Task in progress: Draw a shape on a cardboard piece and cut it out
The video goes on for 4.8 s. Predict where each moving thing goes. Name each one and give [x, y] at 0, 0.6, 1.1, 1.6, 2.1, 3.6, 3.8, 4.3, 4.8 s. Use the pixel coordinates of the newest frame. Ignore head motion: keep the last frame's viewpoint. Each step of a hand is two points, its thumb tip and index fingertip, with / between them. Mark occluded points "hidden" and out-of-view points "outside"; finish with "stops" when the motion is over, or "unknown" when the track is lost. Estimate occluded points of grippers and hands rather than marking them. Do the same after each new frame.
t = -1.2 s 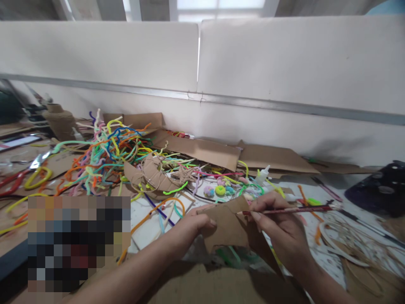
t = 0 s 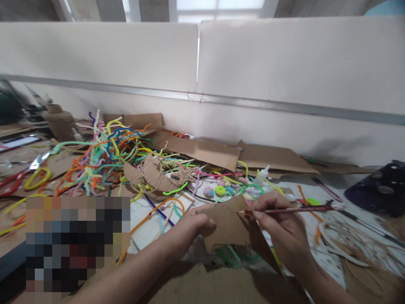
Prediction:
right hand: [256, 208]/[256, 214] [255, 208]/[257, 213] [257, 207]/[258, 213] [257, 207]/[258, 212] [258, 208]/[260, 213] [254, 212]/[257, 219] [254, 213]/[256, 220] [253, 214]/[255, 221] [254, 216]/[256, 224]

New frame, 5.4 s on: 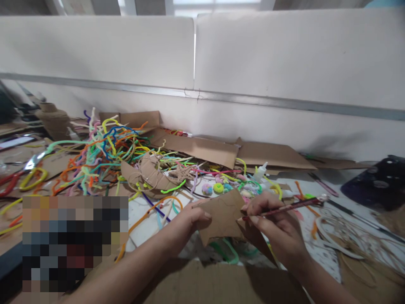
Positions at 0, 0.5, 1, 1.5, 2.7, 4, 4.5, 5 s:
right hand: [253, 215]/[254, 222] [252, 216]/[255, 223] [252, 214]/[254, 221] [253, 214]/[254, 221] [251, 219]/[255, 225] [246, 217]/[250, 226] [244, 217]/[249, 224] [242, 217]/[247, 225]

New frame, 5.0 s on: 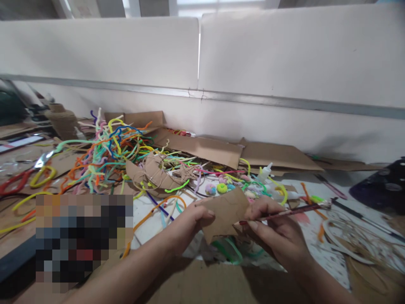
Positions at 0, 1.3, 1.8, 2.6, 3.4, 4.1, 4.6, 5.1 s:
red pencil: [282, 214] [280, 218] [278, 220] [275, 221] stops
left hand: [214, 217]/[226, 212] [214, 218]/[222, 214] [214, 218]/[225, 212] [216, 217]/[225, 212] [216, 210]/[229, 209] [215, 208]/[229, 210] stops
right hand: [247, 218]/[252, 226] [246, 223]/[249, 232] [244, 225]/[247, 234] [244, 227]/[245, 236] [242, 224]/[243, 233] [241, 221]/[242, 229] [241, 217]/[241, 224] [241, 218]/[240, 225]

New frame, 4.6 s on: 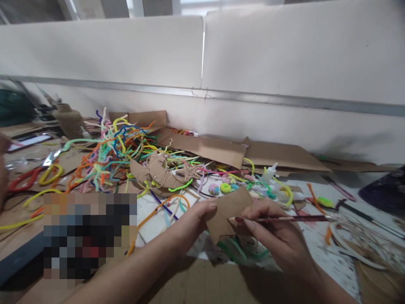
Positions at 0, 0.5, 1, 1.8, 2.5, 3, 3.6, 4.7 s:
right hand: [246, 217]/[246, 224] [245, 217]/[244, 225] [242, 218]/[242, 224] [241, 217]/[239, 224] [240, 214]/[238, 218] [243, 213]/[241, 217] [245, 209]/[245, 214] [248, 207]/[248, 214]

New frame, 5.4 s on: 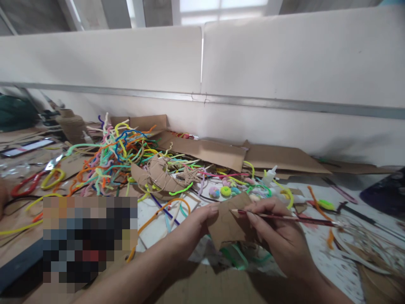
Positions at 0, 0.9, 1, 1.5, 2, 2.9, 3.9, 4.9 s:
brown cardboard piece: [233, 221] [233, 221] [233, 221] [233, 221] [234, 221] [233, 220] [236, 209] [238, 198]
red pencil: [287, 218] [287, 217] [286, 217] [285, 219] [281, 222] [278, 224] [332, 191] [271, 191]
left hand: [223, 210]/[240, 215] [223, 210]/[239, 215] [223, 210]/[239, 214] [223, 211]/[240, 217] [223, 211]/[239, 215] [224, 210]/[239, 216] [212, 199]/[226, 193] [219, 199]/[225, 195]
right hand: [249, 211]/[250, 218] [248, 211]/[249, 218] [248, 212]/[250, 218] [247, 212]/[247, 219] [243, 216]/[244, 223] [242, 220]/[242, 228] [288, 194]/[287, 202] [254, 198]/[247, 200]

